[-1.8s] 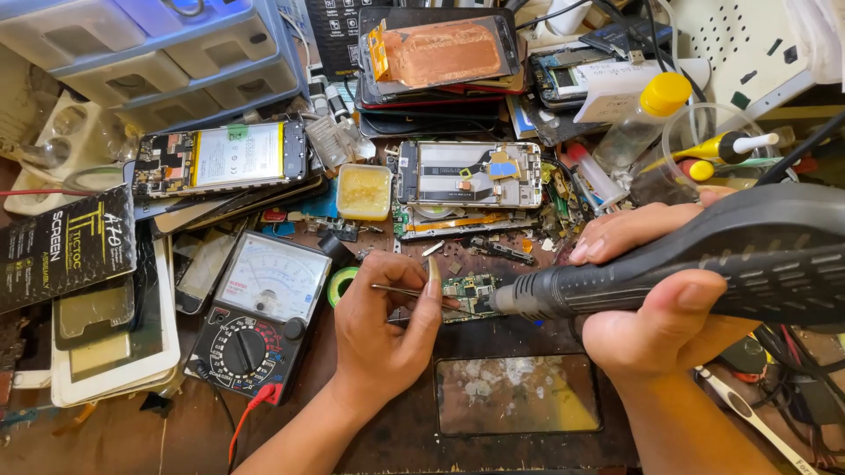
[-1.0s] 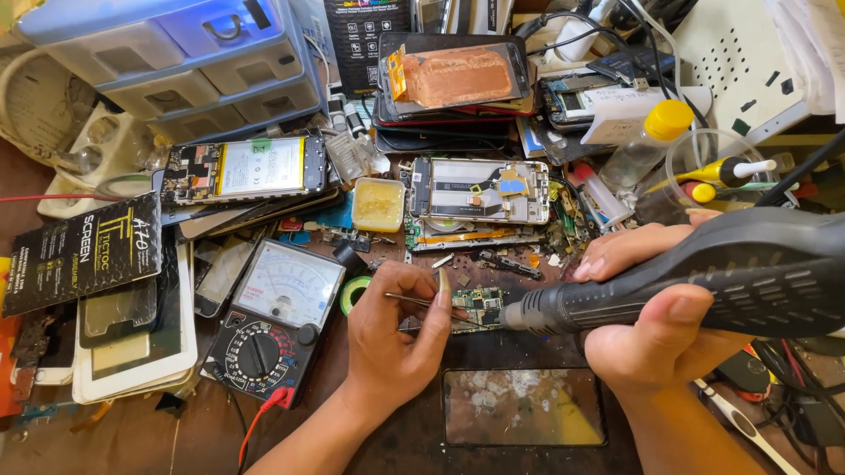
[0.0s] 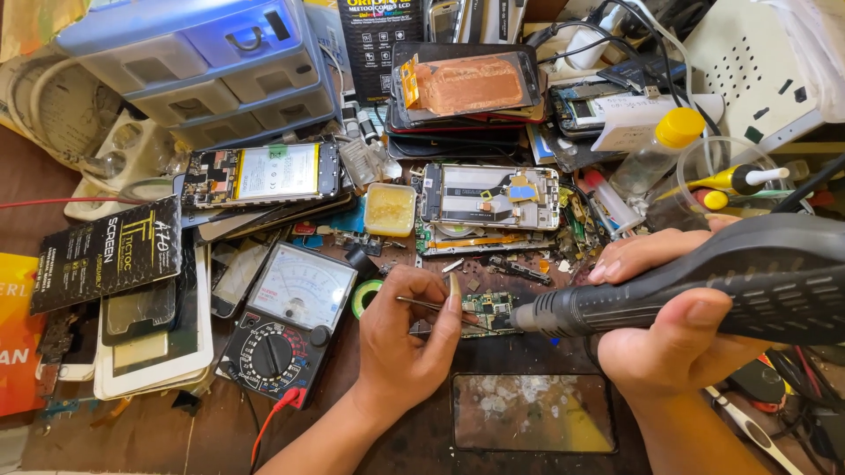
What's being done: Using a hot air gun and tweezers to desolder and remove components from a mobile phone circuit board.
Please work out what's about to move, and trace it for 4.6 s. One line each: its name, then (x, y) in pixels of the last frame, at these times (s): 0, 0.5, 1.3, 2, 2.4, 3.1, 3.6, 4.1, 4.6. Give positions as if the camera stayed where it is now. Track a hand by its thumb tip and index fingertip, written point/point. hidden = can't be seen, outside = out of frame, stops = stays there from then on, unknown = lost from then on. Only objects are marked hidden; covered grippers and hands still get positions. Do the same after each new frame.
right hand: (700, 290)/(708, 236) (690, 297)/(653, 263) (711, 297)/(751, 230) (697, 301)/(667, 259) (698, 294)/(684, 251) (715, 291)/(729, 237) (694, 302)/(651, 264) (705, 292)/(712, 235) (697, 299)/(675, 256)

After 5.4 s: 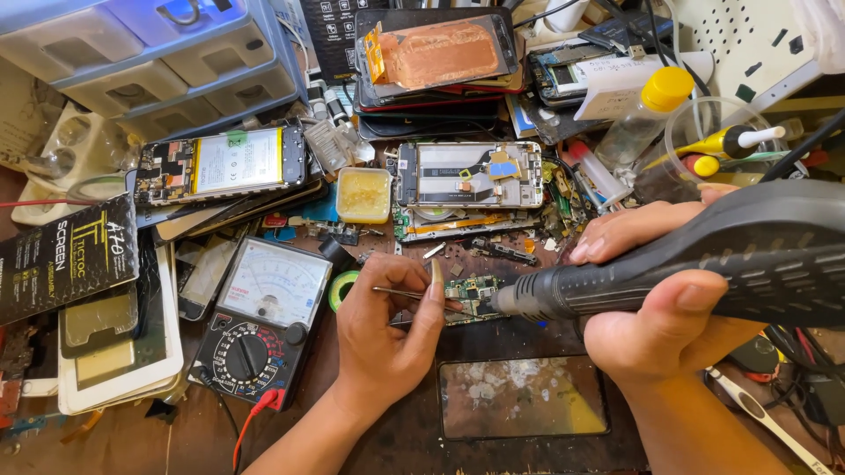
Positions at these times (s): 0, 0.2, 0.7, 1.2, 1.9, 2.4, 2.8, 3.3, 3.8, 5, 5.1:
right hand: (701, 282)/(704, 215) (697, 274)/(706, 204) (699, 284)/(683, 222) (704, 280)/(704, 215) (686, 288)/(638, 238) (696, 278)/(701, 217) (697, 284)/(710, 209) (707, 278)/(715, 210) (696, 280)/(706, 208) (706, 269)/(652, 226) (703, 281)/(691, 216)

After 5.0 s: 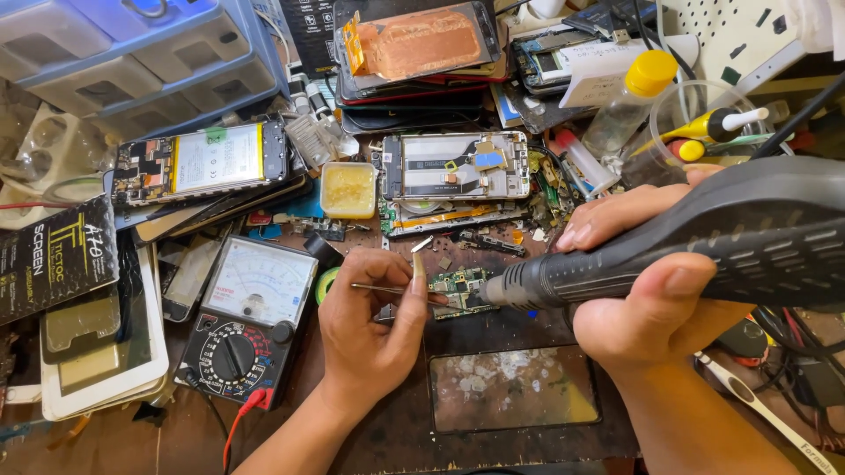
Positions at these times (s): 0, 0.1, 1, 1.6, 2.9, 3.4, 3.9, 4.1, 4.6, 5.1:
left hand: (416, 278)/(397, 280) (414, 278)/(398, 274) (416, 274)/(398, 277) (413, 274)/(395, 279) (421, 276)/(403, 275) (423, 275)/(408, 284) stops
right hand: (686, 255)/(635, 213) (682, 267)/(673, 201) (689, 258)/(692, 189) (690, 262)/(676, 189) (694, 255)/(699, 184) (681, 256)/(664, 192) (691, 253)/(700, 184) (692, 253)/(702, 186) (696, 252)/(708, 183) (693, 252)/(700, 186)

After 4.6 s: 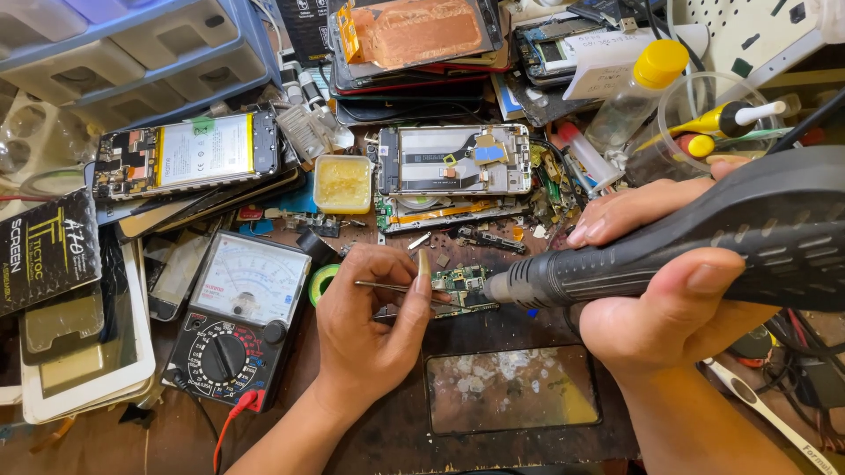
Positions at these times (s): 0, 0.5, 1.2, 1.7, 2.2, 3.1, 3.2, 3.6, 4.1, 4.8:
black hot air gun: (695, 244) (692, 244) (692, 244) (684, 248) (691, 246) (694, 249) (692, 248) (686, 247) (676, 249) (684, 248)
right hand: (716, 257)/(725, 181) (714, 257)/(716, 184) (712, 259)/(713, 181) (706, 265)/(702, 189) (715, 263)/(715, 180) (722, 267)/(725, 183) (716, 266)/(713, 186) (711, 259)/(710, 187) (696, 266)/(672, 198) (704, 261)/(703, 191)

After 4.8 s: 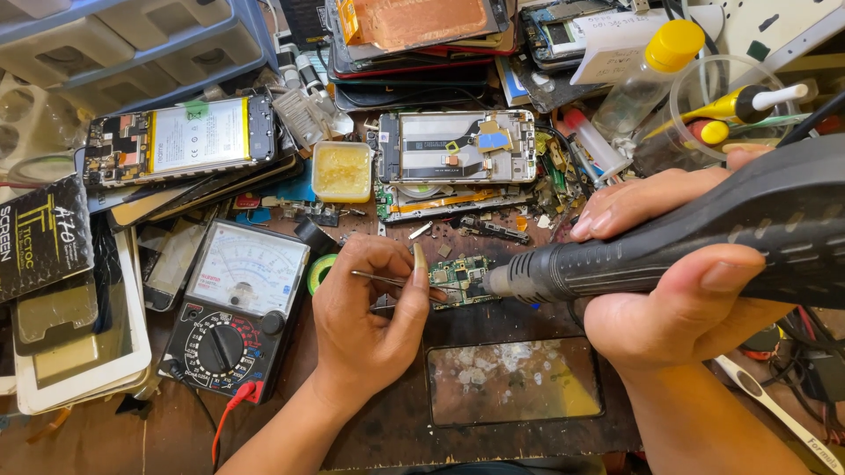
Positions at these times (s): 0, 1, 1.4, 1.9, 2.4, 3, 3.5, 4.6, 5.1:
black hot air gun: (704, 239) (684, 239) (668, 249) (690, 245) (686, 244) (692, 251) (692, 252) (730, 255) (738, 257)
thin metal tweezers: (401, 284) (376, 286) (380, 286) (386, 286) (389, 286) (389, 288) (394, 297) stops
left hand: (418, 268)/(404, 273) (394, 265)/(376, 277) (397, 270)/(379, 269) (403, 269)/(385, 269) (406, 268)/(389, 268) (403, 271)/(389, 274) (403, 276)/(392, 281) stops
right hand: (730, 253)/(723, 179) (709, 251)/(638, 228) (691, 277)/(682, 171) (710, 260)/(708, 184) (694, 258)/(691, 185) (688, 263)/(622, 231) (675, 254)/(671, 181) (730, 256)/(704, 178) (728, 273)/(724, 182)

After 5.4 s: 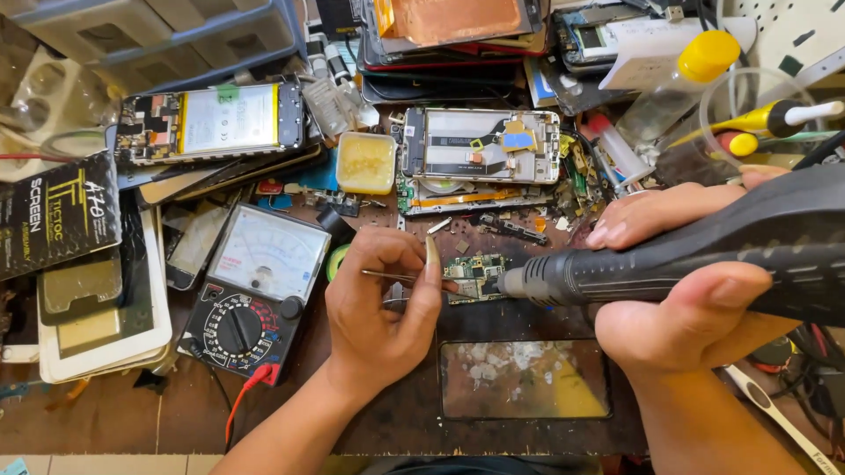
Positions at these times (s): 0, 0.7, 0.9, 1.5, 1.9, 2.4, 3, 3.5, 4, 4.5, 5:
black hot air gun: (713, 252) (667, 248) (663, 248) (654, 254) (655, 251) (657, 250) (656, 248) stops
left hand: (428, 265)/(413, 267) (432, 267)/(418, 272) (431, 268)/(417, 273) (431, 275)/(418, 279) (435, 274)/(419, 278) (435, 275)/(422, 280) stops
right hand: (744, 269)/(724, 192) (700, 261)/(690, 199) (697, 265)/(684, 200) (689, 268)/(687, 203) (690, 265)/(677, 207) (692, 263)/(688, 198) (693, 257)/(686, 198) (690, 257)/(669, 210) (688, 257)/(676, 205) (694, 254)/(665, 210) (697, 253)/(664, 209)

